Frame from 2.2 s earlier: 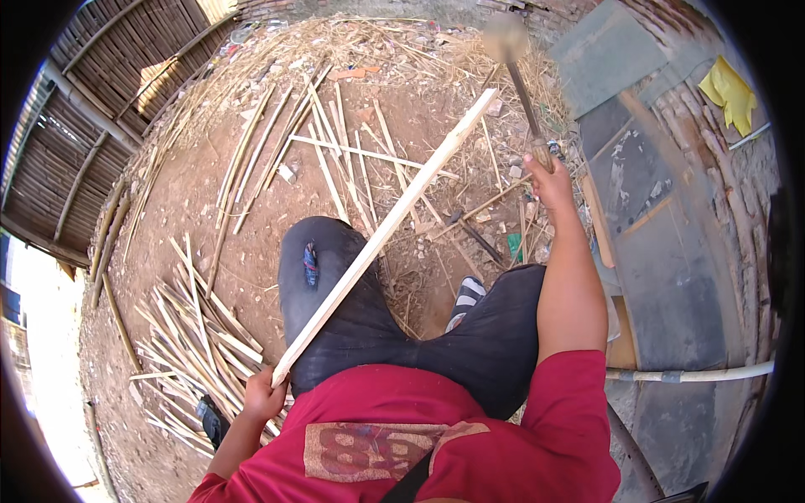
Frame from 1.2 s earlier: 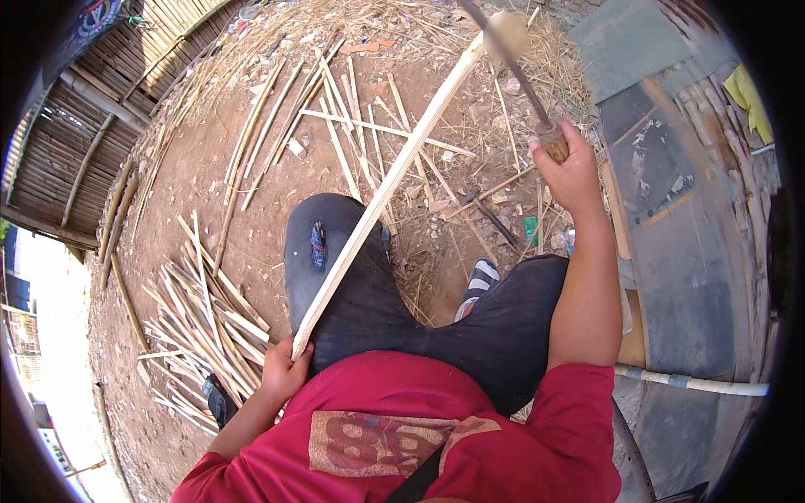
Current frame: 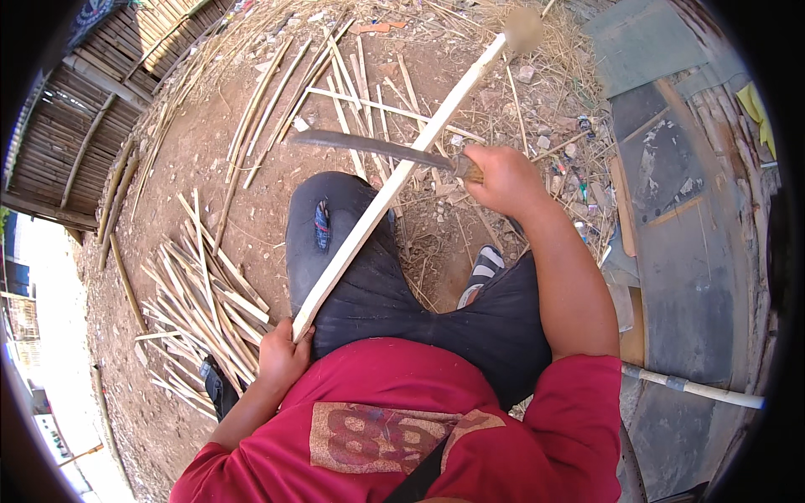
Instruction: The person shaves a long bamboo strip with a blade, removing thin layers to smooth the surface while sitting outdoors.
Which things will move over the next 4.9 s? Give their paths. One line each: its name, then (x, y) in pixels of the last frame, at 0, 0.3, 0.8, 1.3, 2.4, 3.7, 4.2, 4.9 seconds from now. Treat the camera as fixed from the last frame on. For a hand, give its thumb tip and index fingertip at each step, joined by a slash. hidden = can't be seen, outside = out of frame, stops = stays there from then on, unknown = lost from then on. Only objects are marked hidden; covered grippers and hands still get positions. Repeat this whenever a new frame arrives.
long pale bamboo strip: (395, 182) (406, 181) (408, 178) (410, 181) (413, 176) (412, 178) (417, 179) (406, 161)
machete with wooden handle: (390, 150) (478, 79) (499, 74) (470, 82) (468, 83) (514, 63) (484, 78) (447, 103)
right hand: (476, 180)/(472, 159) (517, 144)/(518, 123) (521, 143)/(523, 128) (517, 144)/(521, 133) (524, 149)/(523, 134) (533, 132)/(542, 123) (522, 150)/(530, 135) (524, 157)/(528, 142)

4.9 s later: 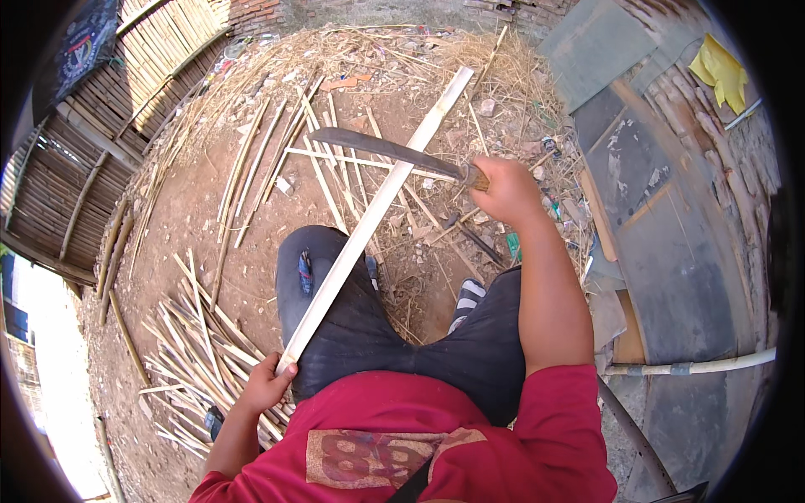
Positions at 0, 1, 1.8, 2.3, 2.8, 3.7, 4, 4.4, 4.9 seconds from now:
long pale bamboo strip: (376, 211) (380, 227) (378, 225) (377, 222) (376, 224) (380, 223) (376, 224) stops
machete with wooden handle: (400, 153) (368, 194) (398, 150) (420, 133) (435, 125) (376, 211) (446, 112) (421, 129) (407, 156)
right hand: (476, 189)/(478, 175) (446, 208)/(445, 197) (463, 192)/(464, 179) (476, 182)/(477, 172) (487, 177)/(485, 163) (459, 198)/(456, 185) (494, 172)/(495, 159) (475, 183)/(475, 172) (466, 201)/(460, 186)

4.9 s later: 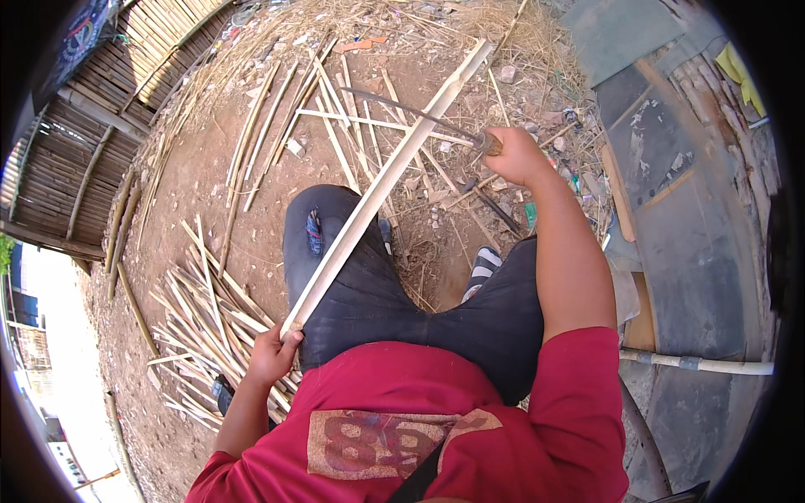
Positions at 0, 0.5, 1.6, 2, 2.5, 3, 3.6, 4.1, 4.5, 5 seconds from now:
long pale bamboo strip: (385, 182) (384, 188) (385, 184) (388, 191) (432, 143) (472, 147) (450, 185) (440, 175) (431, 174) (438, 176)
machete with wooden handle: (423, 116) (437, 111) (478, 71) (400, 125) (539, 70) (569, 79) (595, 105) (574, 110) (571, 115) (577, 125)
left hand: (299, 335)/(293, 332) (297, 332)/(293, 334) (290, 334)/(280, 338) (296, 338)/(273, 330) (318, 291)/(283, 272) (343, 259)/(299, 229) (672, 414)/(719, 213) (462, 370)/(458, 338) (403, 395)/(414, 380) (403, 406)/(417, 382)
right hand: (484, 164)/(478, 149) (494, 155)/(493, 142) (505, 140)/(506, 128) (481, 159)/(478, 140) (501, 109)/(509, 114) (520, 118)/(526, 115) (545, 130)/(549, 128) (533, 127)/(535, 130) (527, 130)/(531, 131) (534, 132)/(538, 136)

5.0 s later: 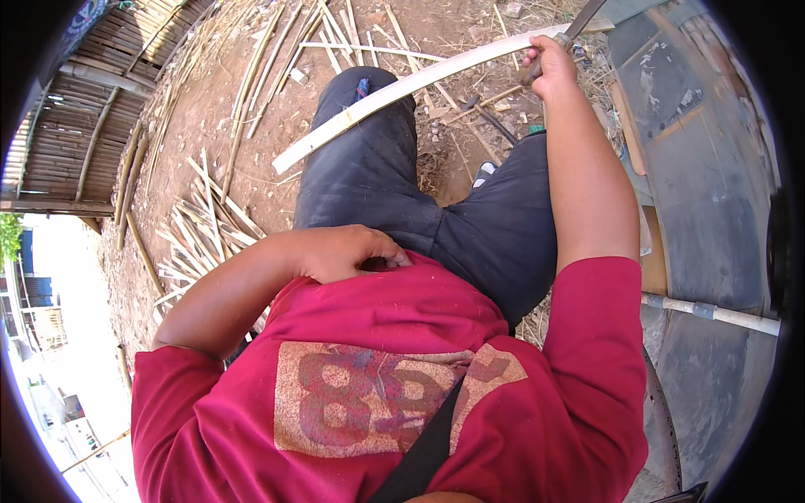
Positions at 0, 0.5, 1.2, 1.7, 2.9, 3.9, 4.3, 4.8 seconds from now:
long pale bamboo strip: (434, 74) (443, 76) (450, 77) (447, 76) (444, 76) (417, 71) (415, 70) (409, 60)
machete with wooden handle: (574, 30) (579, 42) (586, 48) (584, 47) (579, 46) (552, 19) outside (351, 97)
left hand: (382, 289)/(402, 268) (366, 272)/(381, 268) (376, 263)/(385, 254) (372, 270)/(387, 256) (365, 255)/(372, 238) (302, 168)/(282, 158) (293, 180)/(280, 189) (300, 182)/(287, 187)
right hand: (530, 35)/(534, 39) (535, 46)/(539, 48) (539, 51)/(542, 53) (537, 51)/(540, 53) (535, 50)/(537, 52) (504, 27)/(511, 31) (456, 60)/(469, 56) (433, 87)/(431, 75)

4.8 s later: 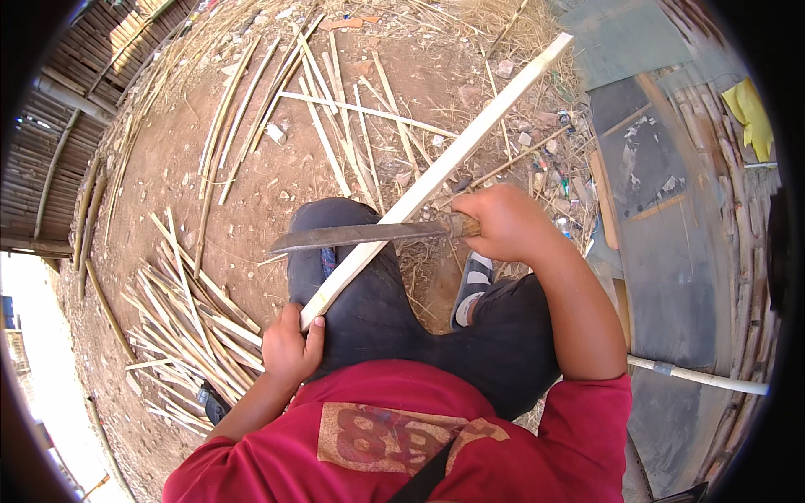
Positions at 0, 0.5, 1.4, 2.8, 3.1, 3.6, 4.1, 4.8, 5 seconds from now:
long pale bamboo strip: (434, 177) (418, 168) (425, 163) stops
machete with wooden handle: (377, 233) (383, 208) (409, 155) (398, 168) (470, 115) (484, 103) (492, 90) (432, 142) (400, 197)
left hand: (319, 320)/(301, 319) (325, 312)/(303, 319) (323, 302)/(301, 311) (321, 304)/(296, 310) (323, 303)/(298, 308) (318, 299)/(299, 309) (321, 302)/(299, 310) (325, 307)/(296, 311) (324, 308)/(296, 311)
right hand: (471, 236)/(469, 219) (472, 223)/(470, 210) (481, 197)/(479, 188) (477, 203)/(479, 190) (499, 184)/(503, 165) (504, 176)/(508, 164) (509, 170)/(515, 160) (493, 198)/(498, 179) (478, 224)/(479, 199)

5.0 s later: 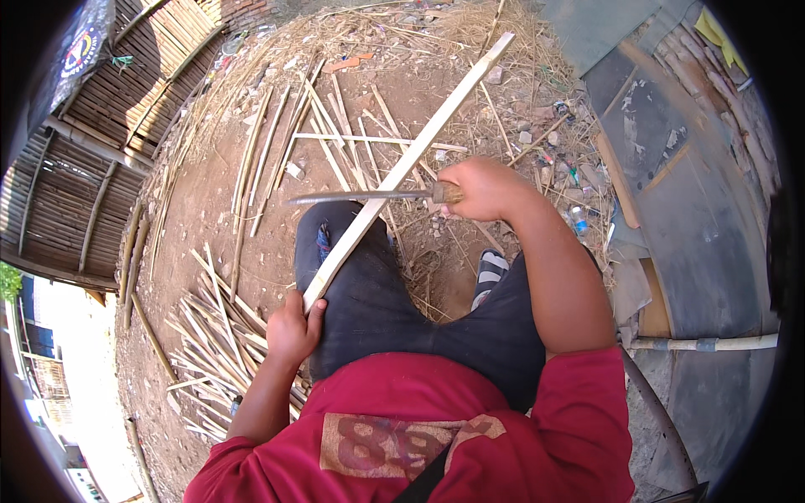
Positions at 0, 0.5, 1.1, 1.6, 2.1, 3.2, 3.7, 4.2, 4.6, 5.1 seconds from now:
machete with wooden handle: (375, 195) (376, 191) (398, 151) (404, 146) (429, 113) (449, 86) (457, 84) (391, 131) (368, 179) (423, 108)
right hand: (450, 208)/(450, 186) (447, 212)/(446, 196) (464, 186)/(464, 175) (458, 186)/(463, 170) (476, 166)/(480, 146) (486, 148)/(492, 133) (483, 146)/(490, 137) (462, 167)/(462, 156) (450, 182)/(451, 171) (470, 159)/(480, 147)

